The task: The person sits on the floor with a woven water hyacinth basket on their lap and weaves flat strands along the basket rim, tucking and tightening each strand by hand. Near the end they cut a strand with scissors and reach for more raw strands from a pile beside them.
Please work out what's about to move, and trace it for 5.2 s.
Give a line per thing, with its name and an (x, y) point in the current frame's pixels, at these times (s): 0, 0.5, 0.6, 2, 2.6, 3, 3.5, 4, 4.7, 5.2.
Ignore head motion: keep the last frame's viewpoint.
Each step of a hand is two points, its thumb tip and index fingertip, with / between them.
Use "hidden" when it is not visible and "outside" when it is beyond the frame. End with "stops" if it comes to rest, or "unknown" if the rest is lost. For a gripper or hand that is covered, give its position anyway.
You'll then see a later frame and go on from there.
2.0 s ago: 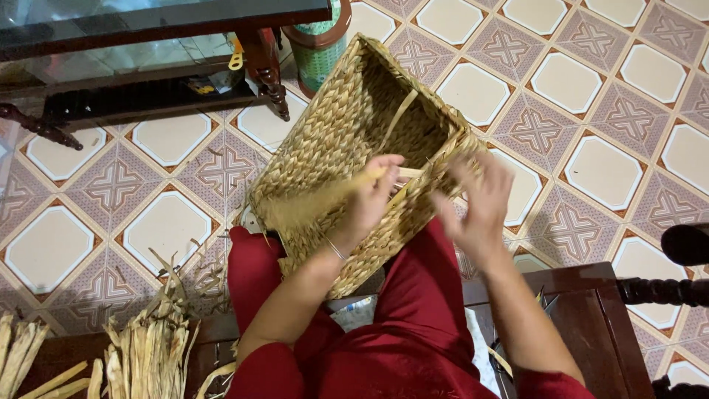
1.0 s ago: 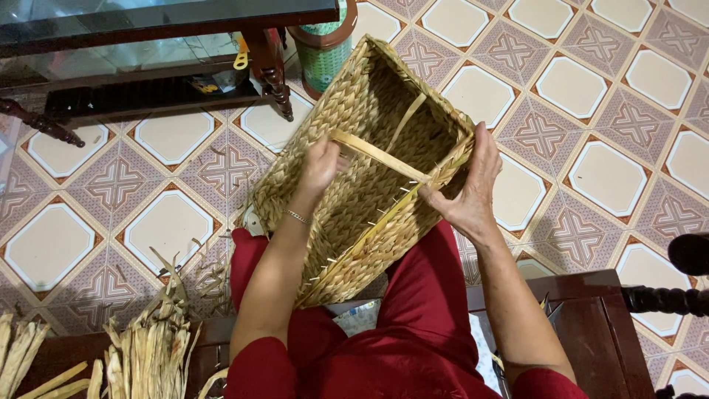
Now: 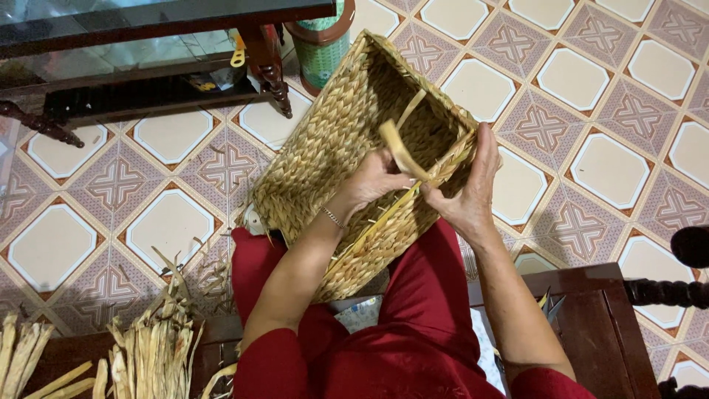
flat pale weaving strand: (399, 150) (392, 155) (395, 155) (436, 237) (435, 254) (353, 154) (371, 150) (381, 155) (397, 154) (411, 168)
left hand: (413, 181)/(413, 164) (411, 177)/(414, 163) (413, 180)/(416, 169) (422, 185)/(419, 179) (415, 179)/(411, 173) (400, 177)/(406, 180) (360, 135)/(313, 117) (364, 152)/(373, 149) (413, 187)/(414, 175) (408, 175)/(411, 165)
right hand: (426, 188)/(484, 126) (425, 188)/(448, 177) (418, 196)/(436, 189) (435, 244)/(436, 212) (423, 230)/(434, 240) (439, 180)/(463, 150) (408, 192)/(479, 120) (415, 190)/(485, 118) (415, 194)/(477, 135) (435, 209)/(442, 218)

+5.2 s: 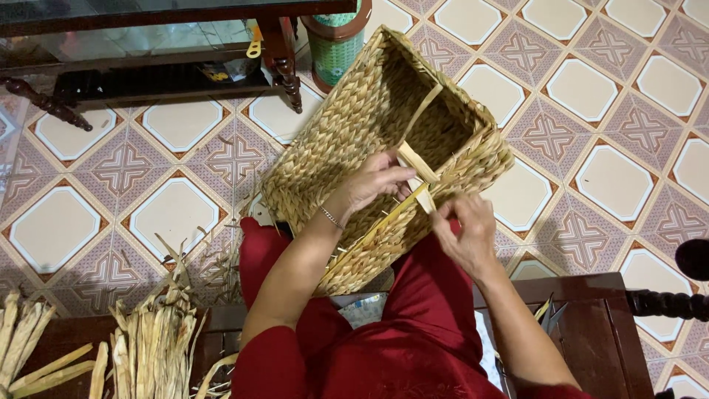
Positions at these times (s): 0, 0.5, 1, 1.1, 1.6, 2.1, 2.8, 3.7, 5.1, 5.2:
flat pale weaving strand: (417, 168) (436, 231) (433, 243) (433, 245) (434, 206) (383, 157) (400, 169) (406, 170) (425, 222) (424, 218)
left hand: (414, 176)/(417, 166) (421, 199)/(423, 189) (416, 192)/(415, 186) (419, 194)/(416, 190) (422, 200)/(420, 190) (385, 151)/(339, 117) (393, 162)/(406, 162) (416, 187)/(421, 174) (430, 197)/(420, 195) (430, 196)/(420, 195)
right hand: (438, 211)/(445, 219) (454, 272)/(457, 266) (426, 226)/(440, 244) (424, 230)/(438, 250) (434, 211)/(435, 216) (419, 195)/(493, 118) (429, 193)/(497, 121) (421, 200)/(494, 129) (417, 224)/(428, 235) (420, 225)/(432, 239)

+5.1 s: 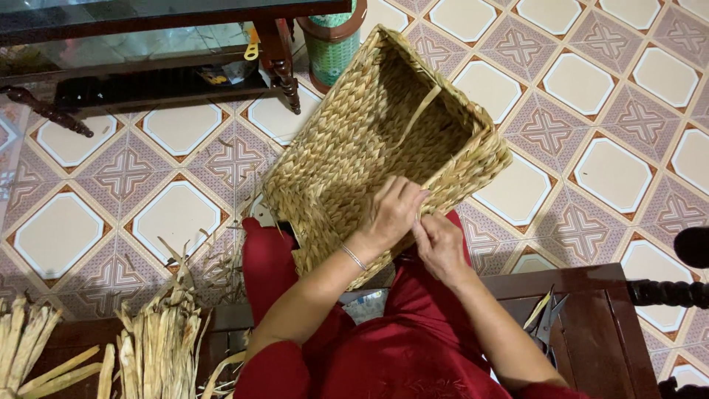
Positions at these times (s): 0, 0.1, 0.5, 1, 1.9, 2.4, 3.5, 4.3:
woven water hyacinth basket: (380, 155) (381, 155) (377, 158) (382, 159) (365, 185) (363, 196) stops
flat pale weaving strand: (421, 219) (420, 216) (422, 232) (437, 220) (453, 207) (445, 210) (393, 161) (405, 167)
left hand: (426, 195)/(416, 193) (426, 194)/(416, 193) (409, 192)/(407, 191) (414, 175)/(418, 167) (428, 176)/(433, 177) (423, 177)/(423, 181) (412, 163)/(417, 179) (392, 161)/(393, 162)
right hand: (413, 222)/(424, 233) (416, 223)/(429, 237) (440, 237)/(434, 246) (425, 220)/(450, 197) (425, 230)/(445, 201) (418, 235)/(442, 211) (435, 173)/(431, 167) (423, 186)/(427, 162)

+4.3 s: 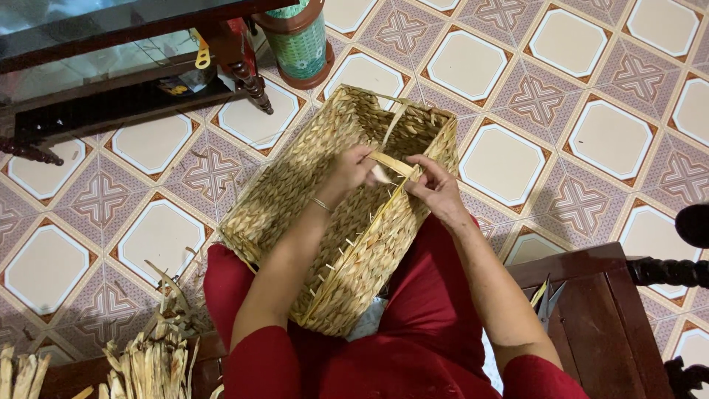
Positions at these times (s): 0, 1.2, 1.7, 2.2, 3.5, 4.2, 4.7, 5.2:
flat pale weaving strand: (388, 164) (404, 174) (413, 216) (424, 204) (384, 169) (387, 168) (392, 171) (406, 209)
left hand: (373, 161)/(375, 160) (395, 170)/(398, 163) (409, 184)/(406, 182) (397, 188)/(403, 175) (376, 167)/(380, 162) (392, 178)/(393, 168) (387, 176)/(393, 167) (400, 173)/(401, 181)
right hand: (406, 187)/(408, 160) (421, 191)/(422, 199) (422, 245)/(425, 252) (454, 231)/(447, 233) (402, 196)/(399, 188) (401, 194)/(402, 185) (404, 189)/(405, 193) (421, 235)/(424, 238)

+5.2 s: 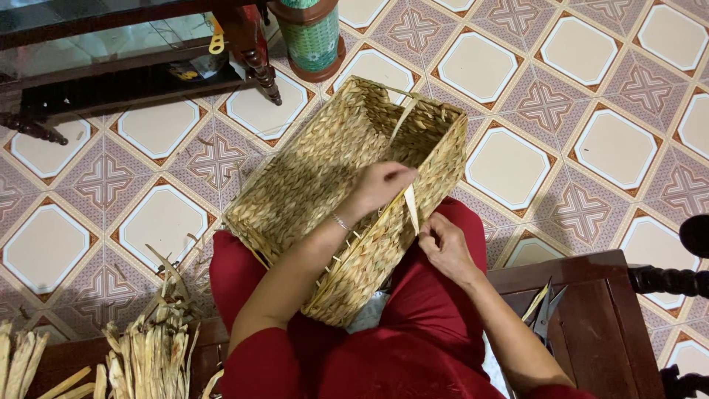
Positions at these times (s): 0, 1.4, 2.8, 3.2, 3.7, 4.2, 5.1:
flat pale weaving strand: (412, 209) (381, 170) (395, 176) (396, 175) (400, 176) (408, 201) (406, 205)
left hand: (408, 173)/(409, 181) (393, 180)/(394, 189) (390, 173)/(398, 168) (391, 173)/(396, 167) (396, 184)/(398, 171) (405, 184)/(403, 186) (399, 188)/(396, 188)
right hand: (427, 236)/(429, 239) (413, 183)/(407, 167) (409, 196)/(407, 187) (402, 195)/(410, 187) (403, 191)/(408, 185) (422, 217)/(422, 219) (405, 212)/(415, 227)

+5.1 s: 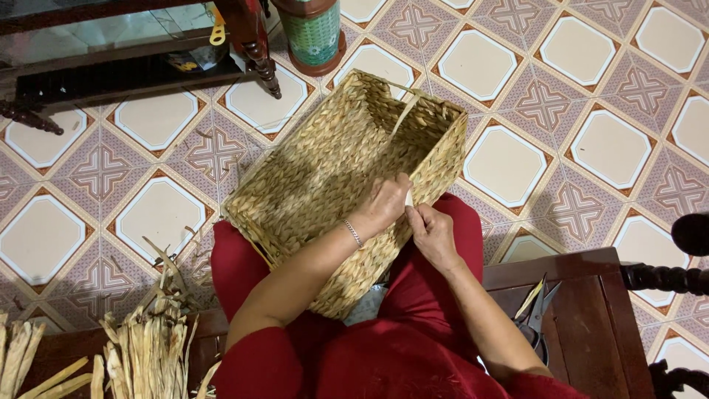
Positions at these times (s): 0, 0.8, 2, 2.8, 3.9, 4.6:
woven water hyacinth basket: (348, 187) (351, 184) (351, 182) (353, 184) (357, 179) (365, 178)
flat pale weaving strand: (409, 202) (389, 179) (401, 181) (406, 202) (410, 190) (409, 182)
left hand: (402, 186)/(398, 185) (387, 179)/(389, 166) (397, 187)/(396, 180) (404, 195)/(402, 195) (401, 194)/(401, 185) (394, 200)/(405, 172)
right hand: (407, 210)/(417, 224) (421, 189)/(420, 187) (401, 200)/(406, 192) (413, 211)/(413, 215) (416, 209)/(413, 211) (447, 269)/(445, 264)

